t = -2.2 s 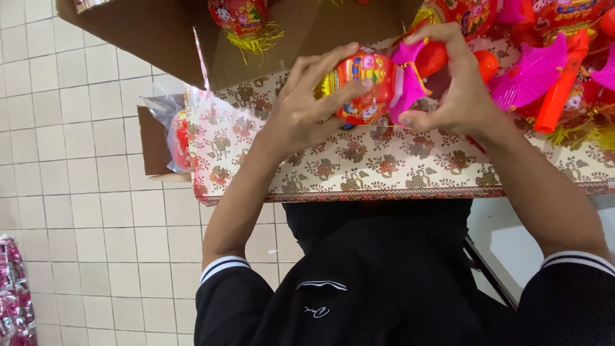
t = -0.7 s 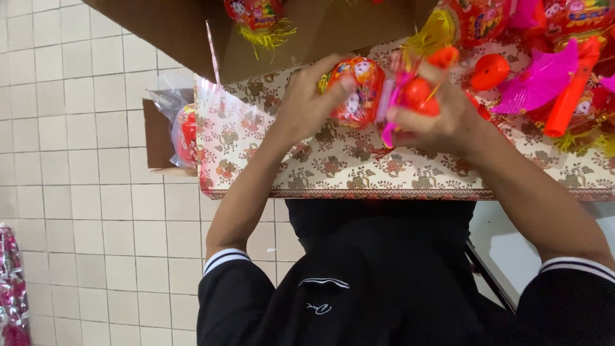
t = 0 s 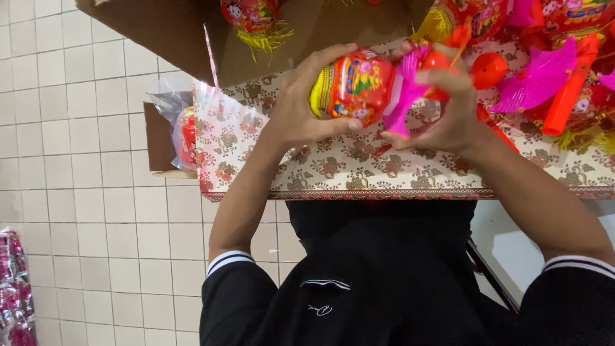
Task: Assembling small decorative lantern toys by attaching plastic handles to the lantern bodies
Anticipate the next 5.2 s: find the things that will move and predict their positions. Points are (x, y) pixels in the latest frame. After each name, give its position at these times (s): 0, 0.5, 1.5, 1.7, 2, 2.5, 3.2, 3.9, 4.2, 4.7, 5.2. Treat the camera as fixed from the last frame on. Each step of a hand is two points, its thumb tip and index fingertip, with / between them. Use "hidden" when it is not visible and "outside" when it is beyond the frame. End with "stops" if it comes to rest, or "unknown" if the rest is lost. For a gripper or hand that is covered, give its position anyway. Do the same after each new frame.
red lantern body with yellow tassel: (357, 89) (361, 81) (358, 82) (351, 88) (363, 76) (352, 90) (353, 87) (354, 86) (349, 93) (348, 84) (332, 73)
pink lantern roof with red heart ornament: (407, 90) (409, 87) (404, 93) (395, 101) (413, 83) (394, 103) (399, 97) (402, 95) (394, 104) (399, 99) (416, 100)
orange plastic lantern handle: (460, 37) (471, 46) (465, 54) (454, 70) (477, 44) (455, 70) (459, 67) (463, 62) (454, 70) (456, 68) (481, 65)
left hand: (359, 125)/(350, 53) (360, 124)/(345, 38) (360, 116)/(347, 46) (338, 94)/(345, 42) (361, 125)/(344, 35) (336, 92)/(344, 50) (347, 103)/(334, 37) (357, 114)/(343, 52) (335, 86)/(344, 58) (344, 90)/(318, 53) (305, 54)/(331, 64)
right hand: (386, 137)/(424, 78) (385, 127)/(420, 81) (384, 129)/(407, 91) (378, 128)/(391, 108) (386, 131)/(419, 71) (381, 130)/(390, 105) (382, 129)/(396, 98) (380, 129)/(404, 96) (379, 131)/(390, 110) (379, 129)/(397, 104) (384, 131)/(435, 105)

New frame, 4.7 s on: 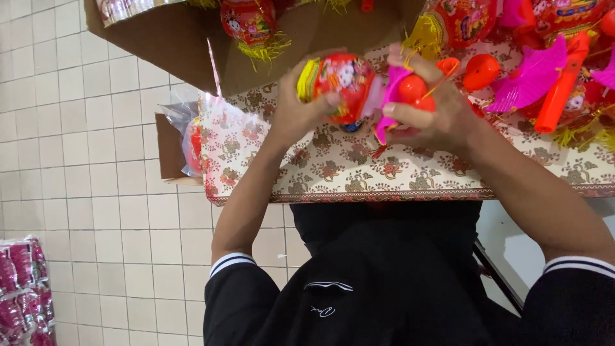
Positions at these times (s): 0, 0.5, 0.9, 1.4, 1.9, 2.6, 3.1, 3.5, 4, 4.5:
red lantern body with yellow tassel: (343, 87) (327, 78) (308, 77) (318, 79) (317, 81) (329, 77) (335, 80) (347, 87) (350, 86) (351, 82)
pink lantern roof with red heart ornament: (393, 100) (407, 100) (438, 92) (431, 95) (431, 100) (417, 96) (412, 89) (408, 92) (406, 89) (402, 84)
orange plastic lantern handle: (447, 67) (468, 63) hidden hidden hidden hidden hidden hidden (473, 50) (455, 43)
left hand: (338, 92)/(314, 58) (299, 60)/(326, 69) (269, 52)/(320, 56) (282, 60)/(319, 57) (282, 57)/(321, 55) (302, 65)/(320, 55) (320, 83)/(321, 52) (336, 109)/(326, 56) (352, 124)/(329, 58) (356, 123)/(330, 56)
right hand: (376, 130)/(389, 104) (379, 132)/(423, 104) (399, 135)/(481, 84) (394, 152)/(470, 88) (391, 127)/(468, 94) (384, 118)/(444, 92) (380, 110)/(437, 83) (380, 134)/(424, 85) (391, 142)/(420, 73) (392, 129)/(450, 41)

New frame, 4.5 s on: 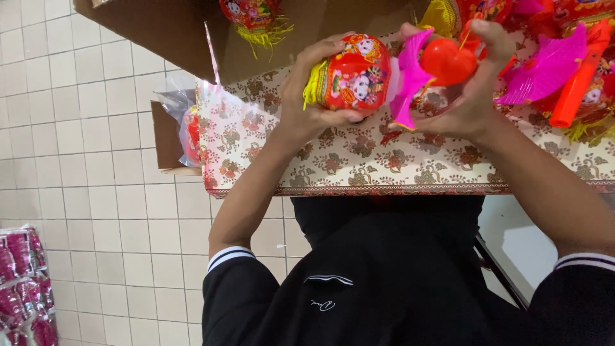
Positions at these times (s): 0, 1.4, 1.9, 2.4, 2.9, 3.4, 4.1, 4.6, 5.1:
red lantern body with yellow tassel: (357, 74) (361, 77) (368, 68) (360, 83) (360, 82) (362, 81) (360, 80) (362, 82) (370, 87)
pink lantern roof with red heart ornament: (411, 77) (412, 68) (421, 60) (412, 80) (406, 70) (412, 73) (411, 76) (411, 73) (416, 68)
orange plastic lantern handle: (471, 34) hidden hidden (468, 41) (468, 30) (468, 19) (469, 33) (454, 16) outside
left hand: (362, 118)/(336, 46) (374, 117)/(340, 55) (369, 125)/(351, 68) (354, 125)/(344, 45) (359, 139)/(336, 43) (356, 124)/(348, 55) (357, 118)/(347, 47) (342, 130)/(330, 27) (365, 115)/(371, 86)
right hand: (398, 124)/(466, 32) (398, 121)/(413, 54) (401, 114)/(433, 27) (384, 124)/(413, 65) (392, 120)/(411, 36) (393, 127)/(418, 46) (390, 129)/(418, 59) (393, 120)/(422, 45) (414, 102)/(412, 36)

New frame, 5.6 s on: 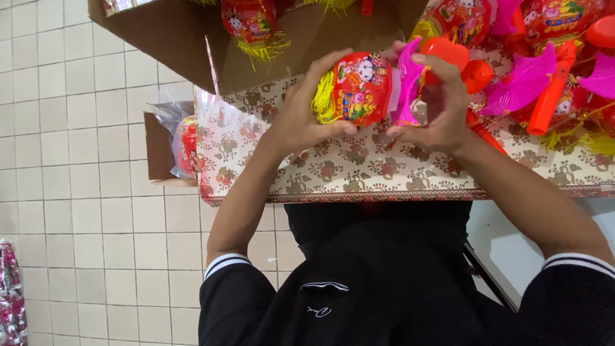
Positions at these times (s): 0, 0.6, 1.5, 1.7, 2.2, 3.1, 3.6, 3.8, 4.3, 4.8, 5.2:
red lantern body with yellow tassel: (361, 89) (369, 95) (323, 94) (292, 80) (272, 67) (374, 56) outside outside hidden hidden hidden
pink lantern roof with red heart ornament: (408, 83) (412, 88) (372, 85) (335, 69) (297, 21) (389, 0) hidden hidden hidden hidden hidden
orange plastic lantern handle: hidden hidden hidden (411, 77) (411, 72) (505, 50) hidden hidden hidden hidden hidden
red toy lantern with pink roof: (249, 18) (249, 18) (249, 18) (249, 18) (249, 18) (249, 18) (249, 18) (249, 18) (249, 18) (249, 18) (259, 27)
left hand: (357, 133)/(346, 56) (367, 147)/(357, 87) (330, 132)/(306, 65) (289, 113)/(282, 44) (254, 75)/(271, 34) (354, 65)/(328, 32) outside/(576, 44) outside (536, 31)/(520, 3) (323, 32)/(314, 24) (283, 37)/(218, 6)
right hand: (390, 131)/(415, 60) (406, 120)/(410, 56) (423, 114)/(458, 41) (423, 80)/(462, 44) (411, 79)/(396, 69) (489, 53)/(511, 29) unknown

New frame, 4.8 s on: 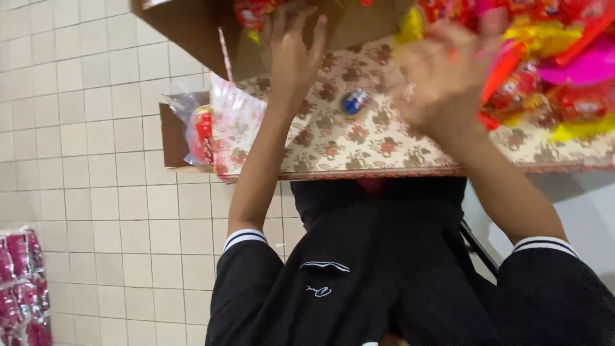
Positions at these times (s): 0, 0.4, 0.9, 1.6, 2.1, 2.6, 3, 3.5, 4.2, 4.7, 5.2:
red toy lantern with pink roof: (256, 12) (265, 13) (248, 33) (275, 84) (253, 62) (267, 51) (262, 79) stops
orange plastic handle tube: hidden hidden hidden (369, 86) (386, 80) (392, 65) (394, 51) (391, 42) (387, 40) (400, 44) (396, 40)
small orange handle cap: hidden hidden hidden hidden (363, 113) (337, 76) (351, 60) (345, 51) (336, 46) (349, 54) (346, 52)
left hand: (323, 19)/(315, 11) (289, 23)/outside (243, 12)/(228, 5) (218, 56)/(235, 46) (219, 53)/(231, 34) (244, 41)/(245, 44) (366, 67)/(361, 44) (355, 57)/(353, 45) (355, 54)/(347, 34) (366, 64)/(358, 40) (360, 57)/(356, 40)
right hand: (388, 57)/(399, 48) (323, 119)/(325, 84) (350, 90)/(351, 76) (348, 85)/(377, 23) (373, 42)/(401, 53) (367, 74)/(411, 49) (413, 27)/(413, 43) (412, 40)/(409, 27) (407, 42)/(415, 25) (421, 36)/(434, 21) (418, 27)/(413, 29)

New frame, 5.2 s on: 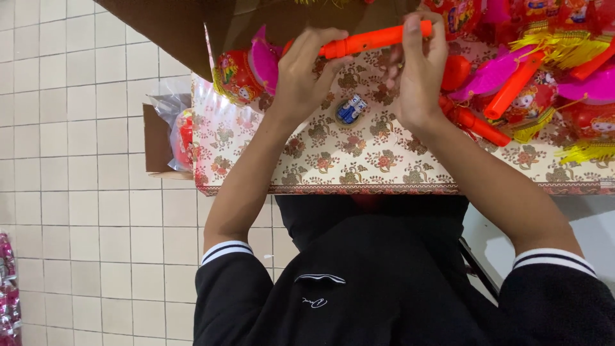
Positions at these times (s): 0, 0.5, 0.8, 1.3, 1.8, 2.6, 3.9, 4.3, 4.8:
orange plastic handle tube: (387, 37) (392, 40) (386, 36) (394, 29) (344, 60) (336, 45) (361, 67) (357, 63) (388, 54)
small orange handle cap: (333, 50) (336, 50) (332, 47) (326, 48) (324, 54) (321, 62) hidden hidden (325, 38)
pair of blue batteries: (351, 109) (351, 109) (351, 109) (351, 109) (351, 109) (358, 84) (374, 66) (363, 61) (387, 32)
left hand: (349, 55)/(343, 37) (348, 55)/(345, 37) (345, 51)/(342, 33) (320, 39)/(333, 48) (349, 67)/(356, 45) (349, 57)/(334, 41) (363, 74)/(368, 46) (361, 72)/(363, 42) (333, 44)/(329, 18)
right hand: (410, 22)/(404, 26) (425, 20)/(416, 15) (399, 18)/(409, 12) (413, 26)/(418, 15) (365, 47)/(354, 53) (355, 83)/(360, 74) (358, 76)/(385, 70) (355, 73)/(367, 48) (394, 36)/(388, 30)

